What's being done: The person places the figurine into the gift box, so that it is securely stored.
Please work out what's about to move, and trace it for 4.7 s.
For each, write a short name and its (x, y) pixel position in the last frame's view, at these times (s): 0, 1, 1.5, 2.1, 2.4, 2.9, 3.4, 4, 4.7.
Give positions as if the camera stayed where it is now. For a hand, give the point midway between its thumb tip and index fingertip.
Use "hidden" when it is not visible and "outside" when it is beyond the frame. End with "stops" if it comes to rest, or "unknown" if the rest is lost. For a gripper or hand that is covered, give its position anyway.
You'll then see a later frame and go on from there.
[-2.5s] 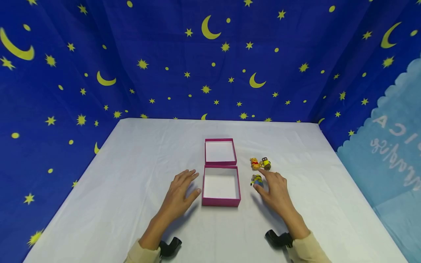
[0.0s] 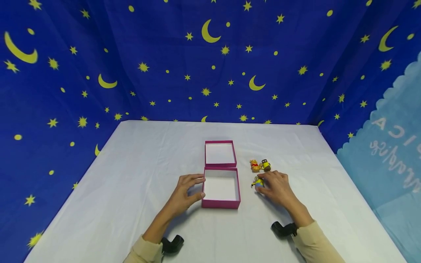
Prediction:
minion figurine in blue overalls: (259, 182) (260, 182) (256, 179) (246, 179) (242, 179) (234, 179) (226, 182) (217, 183) (212, 186)
right hand: (257, 182) (258, 183) (255, 181) (244, 180) (240, 180) (233, 181) (224, 183) (215, 185) (210, 186)

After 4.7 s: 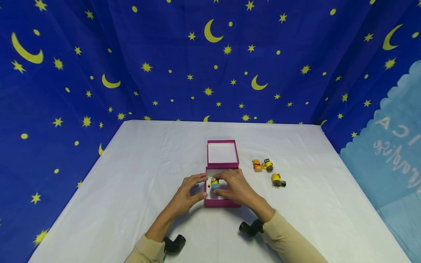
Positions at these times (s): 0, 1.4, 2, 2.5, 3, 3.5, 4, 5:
minion figurine in blue overalls: (214, 185) (214, 191) stops
right hand: (212, 186) (212, 194) (213, 194) (213, 194) (213, 193) (212, 192) (214, 188) (230, 182)

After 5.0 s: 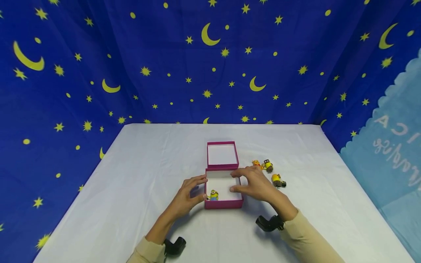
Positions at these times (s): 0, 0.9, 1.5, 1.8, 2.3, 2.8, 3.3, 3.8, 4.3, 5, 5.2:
right hand: (229, 183) (253, 177) (265, 175) (270, 176) (276, 178) (278, 179) (280, 180) (278, 180) (276, 179) (271, 178) (271, 178)

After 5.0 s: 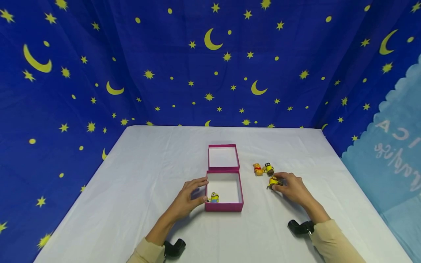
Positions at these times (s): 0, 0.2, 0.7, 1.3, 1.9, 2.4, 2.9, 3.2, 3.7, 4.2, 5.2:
yellow minion figurine with dark accessory: (274, 183) (274, 183) (272, 180) (263, 178) (252, 181) (243, 183) (237, 186) (235, 187) (231, 188) (230, 190) (229, 195)
right hand: (272, 181) (272, 181) (269, 179) (261, 178) (249, 180) (240, 182) (235, 185) (232, 187) (229, 189) (227, 190) (227, 196)

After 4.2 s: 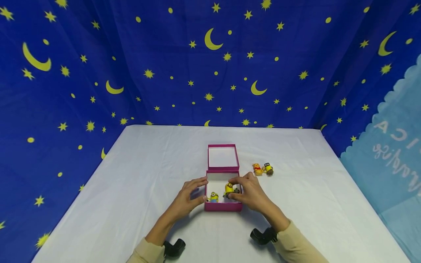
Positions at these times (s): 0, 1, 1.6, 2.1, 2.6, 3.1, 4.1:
right hand: (227, 190) (227, 196) (228, 197) (228, 199) (227, 197) (227, 195) (236, 178)

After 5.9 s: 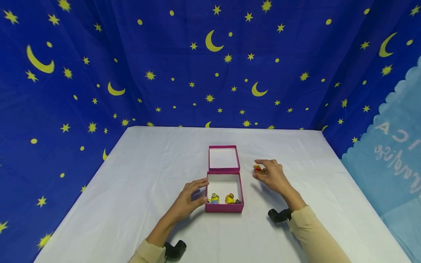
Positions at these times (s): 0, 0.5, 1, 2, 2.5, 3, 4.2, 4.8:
Winnie the Pooh figurine: (258, 169) (258, 169) (258, 169) (258, 170) (258, 170) (258, 170) (252, 170) (243, 174)
right hand: (253, 168) (255, 168) (255, 168) (257, 169) (256, 170) (256, 170) (250, 170) (241, 174)

